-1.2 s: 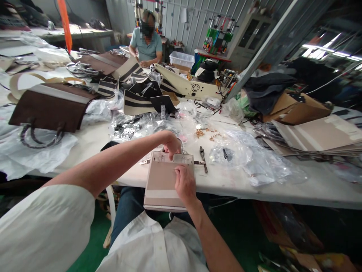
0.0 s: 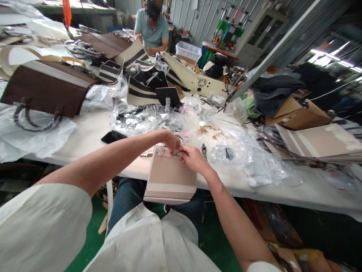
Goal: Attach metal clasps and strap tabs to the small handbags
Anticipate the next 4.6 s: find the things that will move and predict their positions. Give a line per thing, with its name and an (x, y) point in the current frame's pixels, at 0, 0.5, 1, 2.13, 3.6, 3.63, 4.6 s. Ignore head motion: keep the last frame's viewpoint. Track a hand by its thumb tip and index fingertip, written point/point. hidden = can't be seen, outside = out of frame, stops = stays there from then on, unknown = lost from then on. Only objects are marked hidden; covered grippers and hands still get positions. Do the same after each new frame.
dark metal hand tool: (204, 153) (204, 153) (204, 153) (204, 153) (220, 155) (221, 155) (188, 152)
right hand: (180, 153)/(177, 155) (179, 153)/(174, 152) (180, 155)/(172, 156) (178, 161)/(173, 156) (225, 150)/(223, 148) (228, 151)/(225, 148) (190, 138)/(189, 152)

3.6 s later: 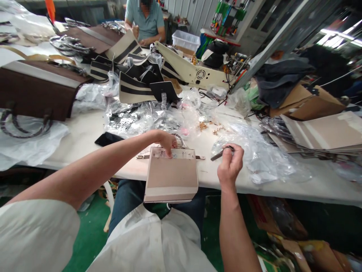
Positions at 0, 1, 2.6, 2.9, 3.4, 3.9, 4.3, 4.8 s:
dark metal hand tool: (221, 153) (185, 153) (189, 153) (184, 153) (182, 150) (178, 150) (184, 152) (184, 148)
right hand: (229, 149)/(226, 146) (185, 138)/(186, 153) (196, 134)/(195, 152) (190, 132)/(190, 151) (185, 128)/(188, 148) (182, 116)/(186, 131) (193, 131)/(192, 150) (189, 119)/(190, 140)

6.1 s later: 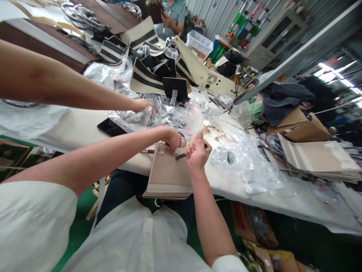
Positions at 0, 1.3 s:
right hand: (202, 131)/(197, 151) (194, 125)/(191, 146)

